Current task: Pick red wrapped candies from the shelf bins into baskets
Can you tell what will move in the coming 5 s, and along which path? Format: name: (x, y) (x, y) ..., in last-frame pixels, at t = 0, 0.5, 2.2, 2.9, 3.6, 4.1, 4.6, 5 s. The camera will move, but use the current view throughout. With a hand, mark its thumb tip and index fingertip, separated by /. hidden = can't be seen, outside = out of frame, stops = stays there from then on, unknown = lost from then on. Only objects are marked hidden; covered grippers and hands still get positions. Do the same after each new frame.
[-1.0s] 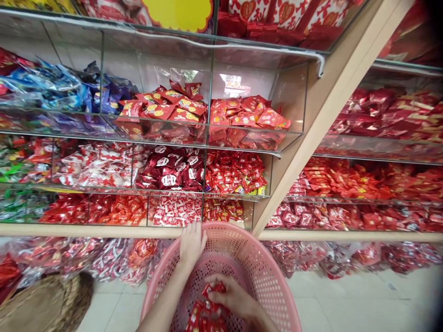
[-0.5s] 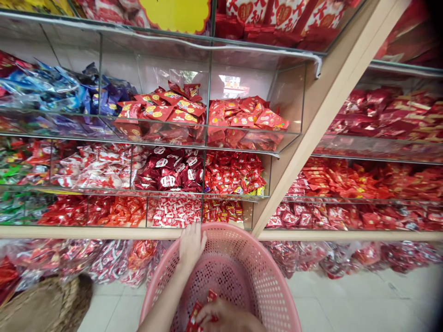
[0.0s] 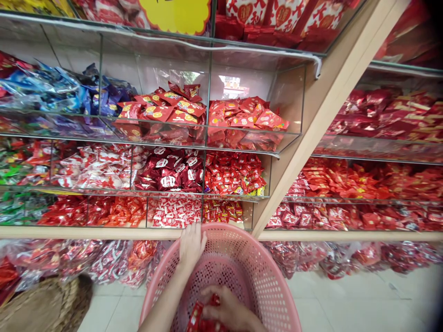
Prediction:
pink plastic basket: (220, 290) (220, 289) (218, 279) (216, 269) (217, 265) stops
right hand: (205, 313)/(202, 301) (213, 293)/(210, 273) unknown

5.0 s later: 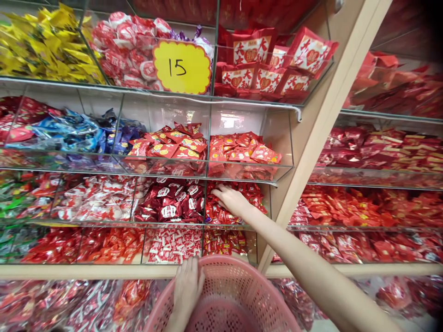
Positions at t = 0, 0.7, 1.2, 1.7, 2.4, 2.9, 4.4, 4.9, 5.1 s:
pink plastic basket: (221, 310) (219, 315) outside outside outside outside outside outside outside
handful of red wrapped candies: hidden (233, 190) (234, 294) outside outside outside outside outside outside
left hand: (200, 268)/(198, 260) (198, 271)/(197, 262) (179, 305)/(176, 297) (182, 325)/(178, 316) (199, 327)/(197, 316) (219, 318)/(217, 302) (209, 317)/(206, 300) stops
right hand: (219, 201)/(212, 194) (227, 187)/(226, 184) (235, 303)/(229, 280) outside outside outside outside outside outside

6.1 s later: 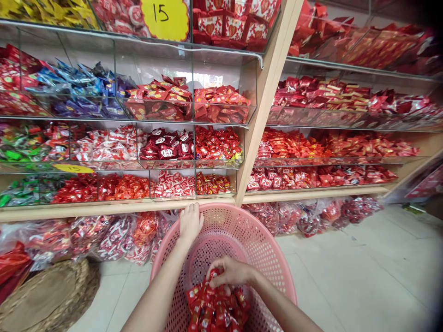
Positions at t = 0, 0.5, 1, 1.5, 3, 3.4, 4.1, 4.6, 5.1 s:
pink plastic basket: (222, 271) (222, 271) (220, 264) (218, 250) (226, 212) (231, 210) (231, 211) (231, 211) (231, 214)
handful of red wrapped candies: (215, 276) (211, 278) (213, 263) hidden hidden hidden hidden hidden hidden
left hand: (202, 213)/(200, 208) (202, 213)/(199, 208) (200, 213)/(199, 208) (197, 214)/(196, 208) (214, 205)/(214, 196) (217, 201)/(218, 193) stops
right hand: (211, 288)/(209, 281) (209, 278)/(209, 278) (212, 269)/(208, 249) (214, 262)/(207, 256) (209, 145)/(219, 133) (213, 148)/(219, 132) (215, 145)/(212, 131) (213, 134)/(214, 128) (213, 133)/(208, 132)

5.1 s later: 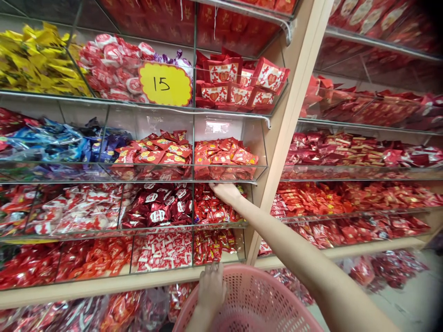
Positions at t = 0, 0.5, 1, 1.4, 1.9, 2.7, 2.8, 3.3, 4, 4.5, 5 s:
pink plastic basket: (244, 308) (246, 316) outside outside outside outside outside outside outside outside outside
handful of red wrapped candies: hidden hidden (245, 285) (238, 304) outside outside outside outside outside outside outside
left hand: (223, 281)/(221, 264) (220, 282)/(219, 263) (220, 279)/(217, 266) (194, 296)/(194, 274) (187, 294)/(188, 273) (183, 291)/(176, 288) stops
right hand: (217, 187)/(212, 184) (211, 201)/(208, 200) (236, 280)/(237, 279) (230, 299)/(233, 296) outside outside outside outside outside outside outside

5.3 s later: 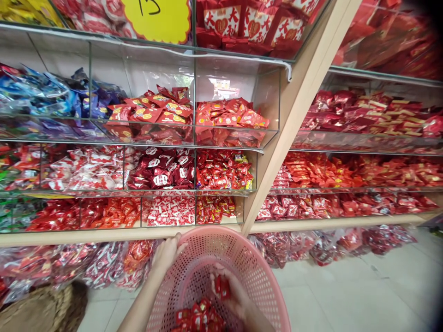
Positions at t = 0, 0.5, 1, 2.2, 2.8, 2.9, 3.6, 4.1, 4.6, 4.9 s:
pink plastic basket: (217, 290) (217, 293) (217, 294) (214, 283) (217, 275) stops
handful of red wrapped candies: (221, 287) (211, 290) hidden hidden hidden hidden hidden hidden hidden hidden
right hand: (218, 273)/(217, 269) (209, 287)/(209, 270) outside/(175, 331) (213, 275)/(205, 260) (231, 183)/(237, 167) (229, 182)/(234, 167) (219, 185)/(220, 178) (221, 182)/(223, 177) (221, 172)/(226, 172) (223, 166)/(229, 167)

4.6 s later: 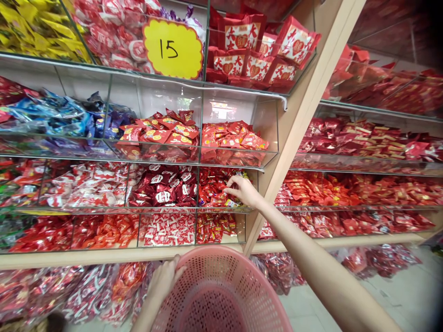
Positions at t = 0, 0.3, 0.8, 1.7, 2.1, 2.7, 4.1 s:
pink plastic basket: (219, 302) (219, 303) (220, 307) outside stops
red wrapped candy: (228, 192) (230, 192) (233, 199) outside hidden hidden hidden
right hand: (224, 189)/(229, 189) (226, 183)/(233, 185) (232, 190)/(235, 191) outside outside outside outside

